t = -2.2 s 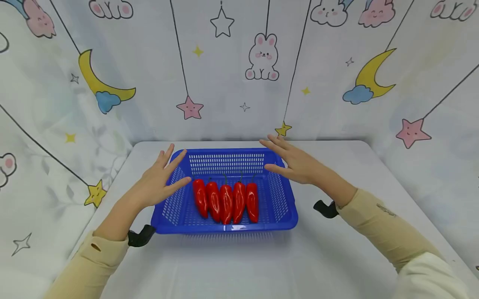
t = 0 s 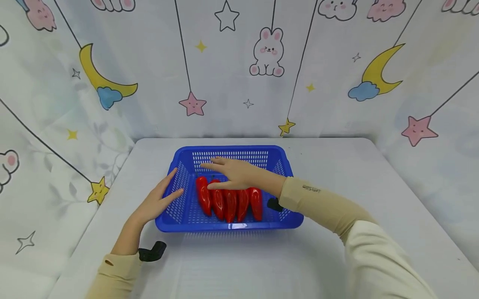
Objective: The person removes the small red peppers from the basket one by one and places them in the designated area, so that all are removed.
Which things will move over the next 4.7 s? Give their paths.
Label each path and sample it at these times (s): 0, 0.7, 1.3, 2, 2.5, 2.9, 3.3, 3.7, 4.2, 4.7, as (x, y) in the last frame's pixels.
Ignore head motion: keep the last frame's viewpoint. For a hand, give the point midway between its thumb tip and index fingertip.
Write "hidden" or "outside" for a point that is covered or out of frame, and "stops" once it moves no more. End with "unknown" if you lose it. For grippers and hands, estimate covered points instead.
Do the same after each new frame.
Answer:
small red pepper: (204, 195) (204, 195) (204, 195) (204, 195) (204, 195) (201, 195) (199, 191) (202, 186) (208, 178) (218, 173)
right hand: (206, 178) (199, 181) (196, 189) (195, 196) (195, 199) (194, 200) (193, 196) (195, 190) (200, 182) (211, 177)

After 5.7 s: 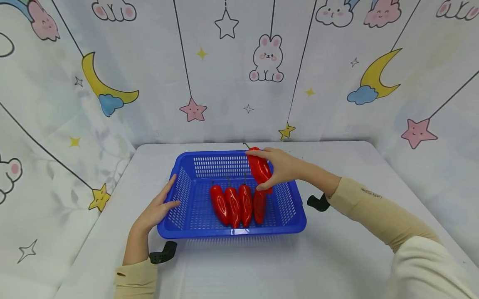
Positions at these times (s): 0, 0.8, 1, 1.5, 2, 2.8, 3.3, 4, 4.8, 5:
small red pepper: (260, 168) (291, 166) (297, 166) (309, 166) (311, 172) (309, 183) stops
right hand: (252, 170) (284, 167) (290, 166) (304, 166) (306, 173) (304, 185) (303, 187) (309, 177) (310, 162) (304, 160)

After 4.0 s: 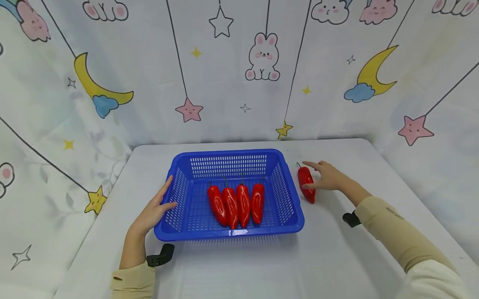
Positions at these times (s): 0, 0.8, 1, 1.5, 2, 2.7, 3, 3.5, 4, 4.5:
right hand: (306, 176) (307, 161) (302, 159) (287, 160) (266, 160) (242, 159) (232, 160) (217, 168) (207, 177) (208, 184)

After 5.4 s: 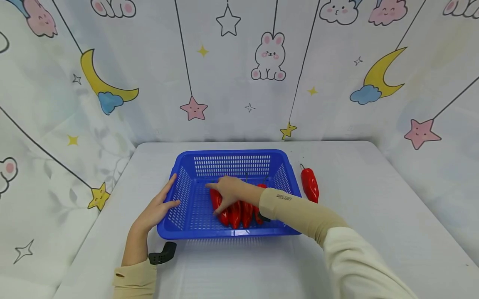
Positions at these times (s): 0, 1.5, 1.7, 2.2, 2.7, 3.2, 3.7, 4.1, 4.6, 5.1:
small red pepper: (219, 205) (217, 203) (216, 199) (219, 190) (230, 178) (243, 174) (259, 169) (275, 169) (287, 170) (302, 169)
right hand: (210, 201) (210, 202) (210, 200) (212, 191) (222, 179) (235, 174) (251, 168) (265, 165) (279, 166) (295, 165)

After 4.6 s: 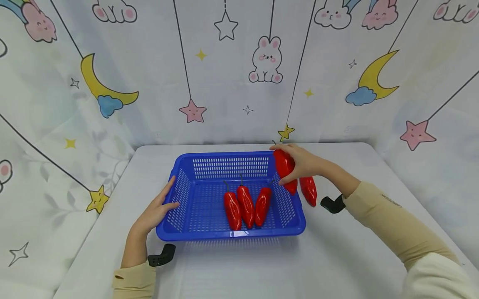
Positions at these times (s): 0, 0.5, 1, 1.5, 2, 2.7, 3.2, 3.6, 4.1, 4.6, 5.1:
small red pepper: (285, 169) (299, 169) (313, 170) (321, 174) (323, 176) (323, 183) stops
right hand: (277, 166) (292, 165) (306, 165) (315, 168) (317, 171) (318, 179) (315, 181) (316, 181) (320, 174) (314, 165) (306, 159)

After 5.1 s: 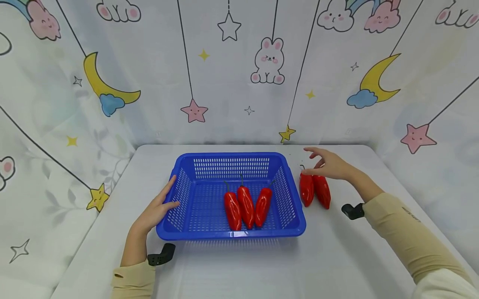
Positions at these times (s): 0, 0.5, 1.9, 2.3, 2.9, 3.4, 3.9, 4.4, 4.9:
right hand: (307, 160) (293, 155) (255, 156) (243, 160) (227, 171) (221, 188) (221, 203) (222, 210) (220, 214)

